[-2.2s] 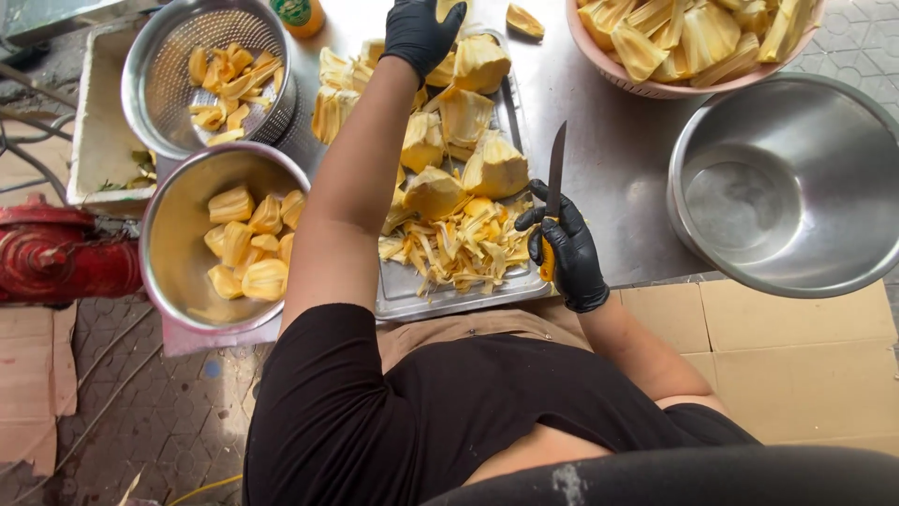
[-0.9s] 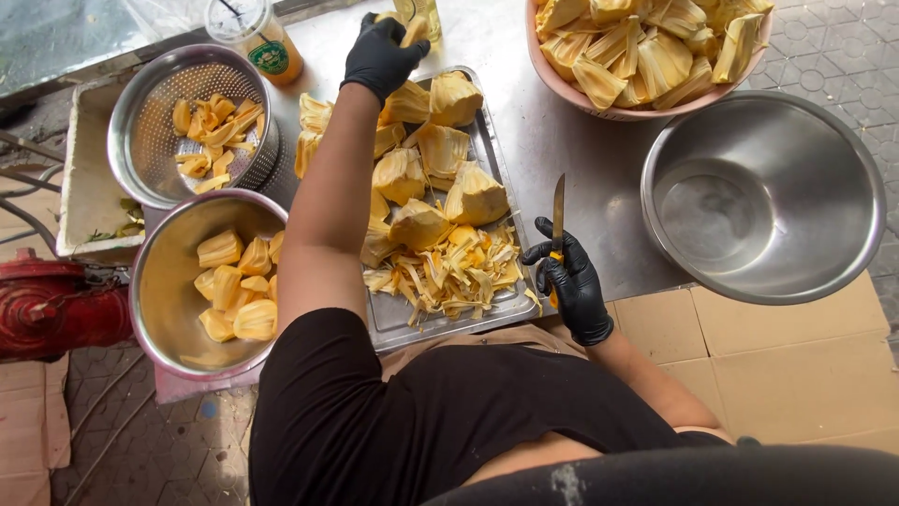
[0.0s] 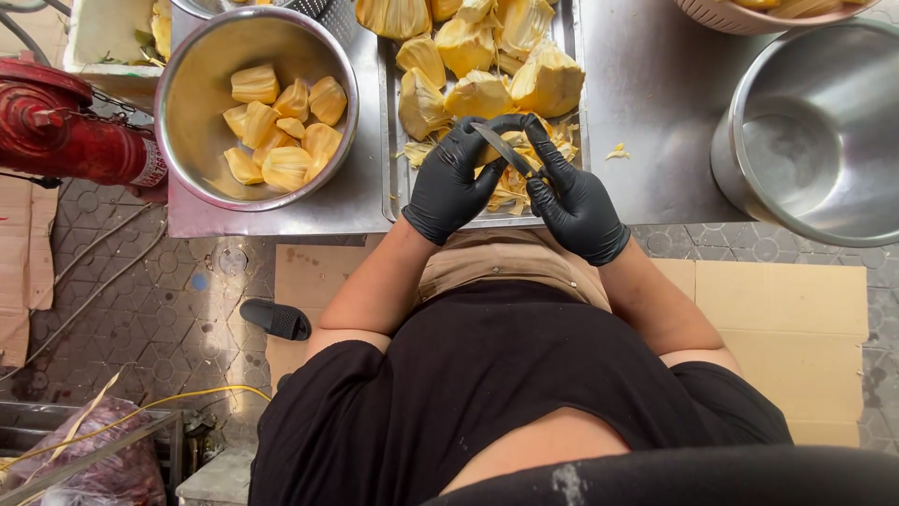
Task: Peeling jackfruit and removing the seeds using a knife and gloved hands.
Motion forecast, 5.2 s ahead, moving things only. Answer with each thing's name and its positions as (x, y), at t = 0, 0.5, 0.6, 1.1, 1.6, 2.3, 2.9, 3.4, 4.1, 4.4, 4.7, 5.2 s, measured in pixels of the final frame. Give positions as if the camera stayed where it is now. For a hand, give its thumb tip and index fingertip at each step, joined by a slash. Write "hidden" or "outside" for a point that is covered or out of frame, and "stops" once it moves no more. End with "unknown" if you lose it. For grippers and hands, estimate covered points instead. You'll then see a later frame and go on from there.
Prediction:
orange-handled knife: (517, 162) (496, 148) (493, 140) (508, 149) (557, 137) (552, 123) (538, 111) (492, 162) (478, 152) (483, 152) (490, 143) (527, 128)
slim jackfruit pod: outside (487, 146) (487, 146) (478, 140) (443, 116) (465, 125) (467, 131) (461, 127) (480, 140) (474, 141) (472, 144) (453, 129)
left hand: (505, 163)/(514, 119) (490, 159)/(490, 118) (488, 160)/(490, 120) (491, 157)/(492, 109) (439, 117)/(434, 74) (479, 143)/(469, 109) (488, 156)/(469, 90) (471, 145)/(474, 98) (491, 158)/(490, 130) (490, 156)/(490, 130) (483, 157)/(483, 127) (477, 144)/(476, 106)
right hand: (531, 184)/(534, 126) (505, 175)/(504, 129) (501, 170)/(499, 133) (511, 157)/(500, 124) (569, 116)/(548, 101) (530, 117)/(529, 115) (519, 141)/(522, 104) (502, 176)/(500, 123) (487, 165)/(495, 105) (495, 164)/(492, 112) (502, 159)/(496, 110) (532, 150)/(526, 96)

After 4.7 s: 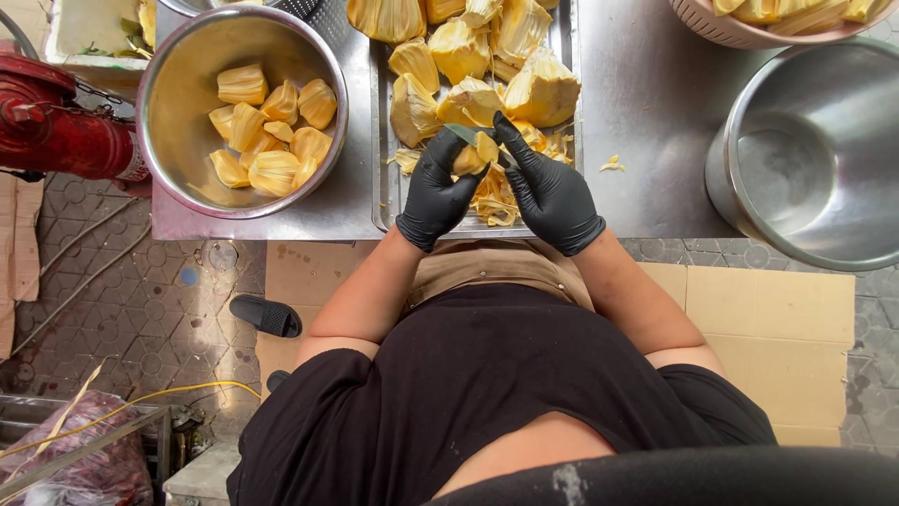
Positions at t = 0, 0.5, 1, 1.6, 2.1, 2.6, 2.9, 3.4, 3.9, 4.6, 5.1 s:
orange-handled knife: (493, 153) (529, 138) (534, 138) (546, 138) (577, 125) (528, 160) (551, 147) (594, 128) (615, 127) (603, 133) (565, 152)
slim jackfruit pod: (475, 153) (457, 138) (474, 145) (495, 154) (457, 128) (469, 136) (478, 147) (462, 159) (444, 154) (438, 155) (445, 164)
thin strip of jackfruit flesh: hidden hidden hidden hidden hidden hidden (508, 145) (546, 156) (572, 143) (559, 145) (499, 158)
left hand: (484, 166)/(485, 136) (479, 153)/(480, 115) (490, 166)/(483, 121) (511, 182)/(499, 134) (439, 125)/(445, 85) (455, 128)/(473, 90) (468, 140)/(484, 96) (463, 144)/(487, 118) (476, 156)/(473, 137) (471, 151)/(467, 120) (484, 162)/(476, 139)
right hand: (504, 169)/(500, 120) (534, 161)/(529, 106) (518, 154)/(520, 122) (519, 159)/(519, 156) (541, 145)/(545, 145) (493, 177)/(498, 154) (523, 150)/(529, 148) (581, 151)/(567, 150) (574, 133)/(576, 127) (573, 139)/(555, 133) (536, 160)/(518, 145)

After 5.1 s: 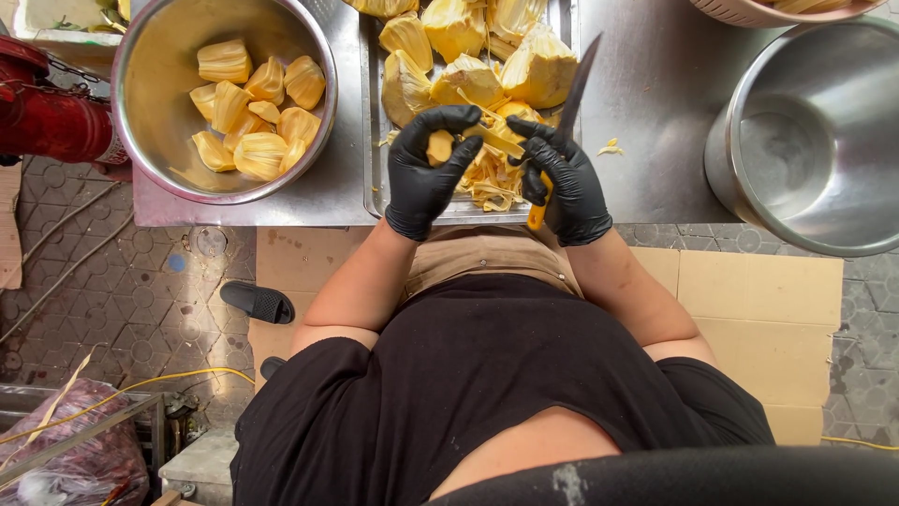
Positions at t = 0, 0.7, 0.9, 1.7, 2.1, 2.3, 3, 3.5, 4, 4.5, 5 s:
orange-handled knife: (565, 134) (566, 134) (548, 144) (569, 110) (555, 103) (554, 104) (576, 97) (545, 125) (546, 128) (558, 116) (584, 112)
slim jackfruit pod: (440, 146) (440, 140) (454, 150) (438, 155) (433, 157) (431, 154) (412, 149) (421, 151) (415, 153) (411, 156) (389, 145)
thin strip of jackfruit flesh: (496, 141) (516, 133) (499, 144) (517, 140) (494, 134) (492, 128) (504, 119) (468, 136) (476, 141) (480, 140) (450, 125)
left hand: (480, 144)/(472, 120) (480, 143)/(469, 105) (493, 153)/(486, 116) (479, 166)/(469, 106) (472, 161)/(464, 112) (469, 157)/(462, 114) (447, 148)/(438, 101) (459, 150)/(452, 101) (448, 146)/(445, 129) (448, 150)/(441, 131) (410, 130)/(404, 110)
right hand: (534, 143)/(515, 127) (539, 144)/(526, 129) (526, 153)/(507, 142) (534, 122)/(524, 117) (521, 120)/(517, 109) (518, 125)/(507, 104) (539, 114)/(536, 98) (504, 158)/(507, 140) (505, 160)/(506, 140) (512, 148)/(515, 126) (551, 128)/(542, 103)

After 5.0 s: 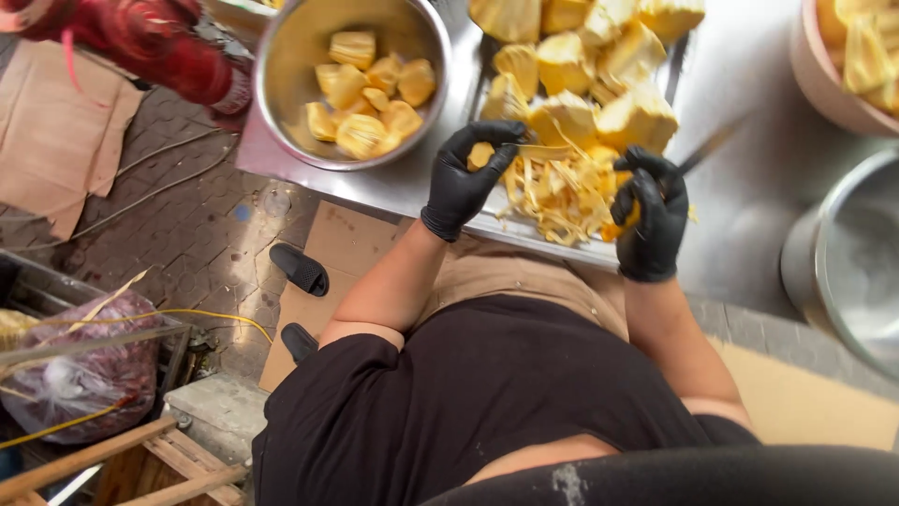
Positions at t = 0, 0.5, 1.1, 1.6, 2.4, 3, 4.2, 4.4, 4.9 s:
orange-handled knife: (677, 171) (699, 191) (631, 179) (644, 196) (695, 199) (673, 156) (754, 116) (705, 136) (581, 188)
slim jackfruit pod: (480, 155) (507, 136) (543, 111) (405, 49) (407, 84) stops
jackfruit chunk: (562, 119) (562, 119) (562, 119) (562, 119) (559, 110) (625, 135) (713, 89) (604, 101) (558, 85)
plump jackfruit pod: hidden hidden hidden hidden hidden hidden (532, 122) (546, 146) (538, 160)
left hand: (506, 146)/(507, 126) outside (537, 112)/(546, 56) (411, 59)/(389, 17) (531, 121)/(570, 73) (597, 184)/(621, 88) (531, 148)/(537, 101) (554, 168)/(561, 114) (552, 181)/(564, 137)
right hand: (639, 178)/(637, 153) (662, 192)/(657, 175) (591, 193)/(587, 174) (611, 197)/(603, 177) (663, 198)/(662, 176) (597, 186)/(669, 99) (707, 96)/(739, 75) (605, 108)/(672, 42) (589, 203)/(589, 148)

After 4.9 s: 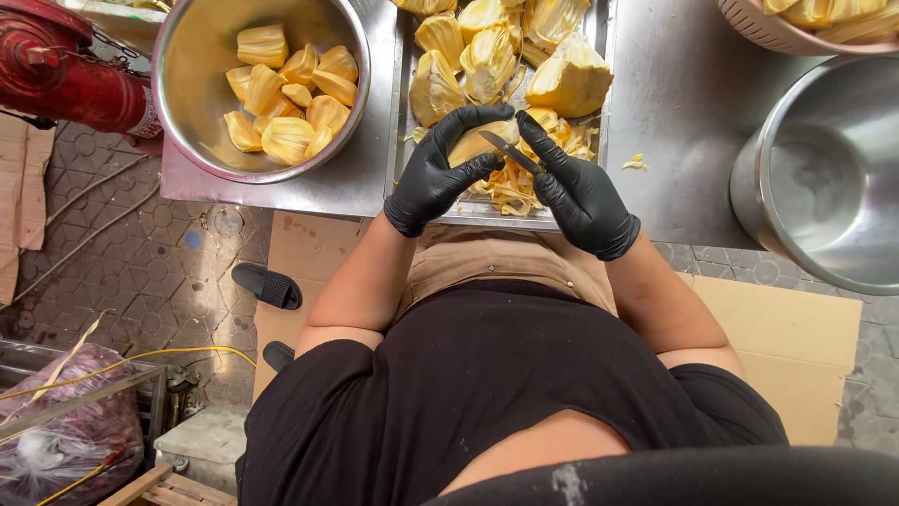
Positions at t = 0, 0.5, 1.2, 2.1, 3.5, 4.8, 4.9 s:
orange-handled knife: (528, 163) (513, 166) (510, 155) (584, 144) (478, 153) (543, 130) (563, 120)
plump jackfruit pod: (480, 142) (487, 158) (482, 165) (480, 128) (489, 132) (472, 138) (470, 132)
left hand: (498, 161)/(502, 114) (498, 178)/(506, 140) (489, 188)/(500, 152) (468, 155)/(480, 105) (496, 161)/(489, 111) (484, 167)/(496, 108) (478, 158)/(485, 98)
right hand: (539, 177)/(529, 121) (524, 179)/(521, 148) (517, 174)/(508, 142) (591, 133)/(589, 91) (493, 167)/(498, 106) (539, 146)/(525, 106) (558, 128)/(552, 82)

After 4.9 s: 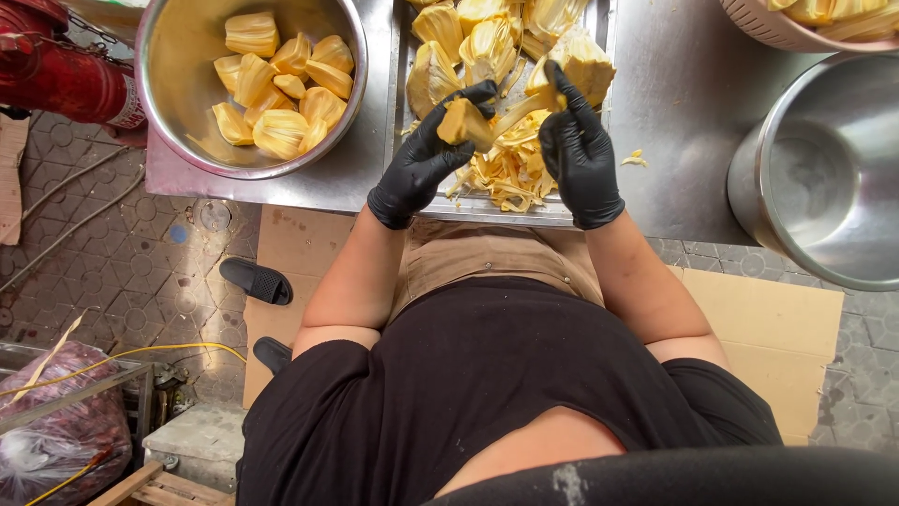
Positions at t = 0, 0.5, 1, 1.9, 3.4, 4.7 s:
orange-handled knife: (559, 112) (528, 110) (613, 81) (538, 154) (554, 157) (565, 102)
plump jackfruit pod: (465, 125) (471, 127) (444, 124) (476, 148) (494, 180) (419, 82)
left hand: (474, 151)/(480, 90) (496, 147)/(479, 93) (457, 144)/(444, 101) (501, 162)/(480, 122) (486, 192)/(497, 123) (413, 99)/(406, 58)
right hand: (555, 120)/(548, 74) (528, 126)/(525, 73) (575, 87)/(563, 86) (497, 156)/(499, 142) (516, 192)/(509, 171) (539, 113)/(532, 105)

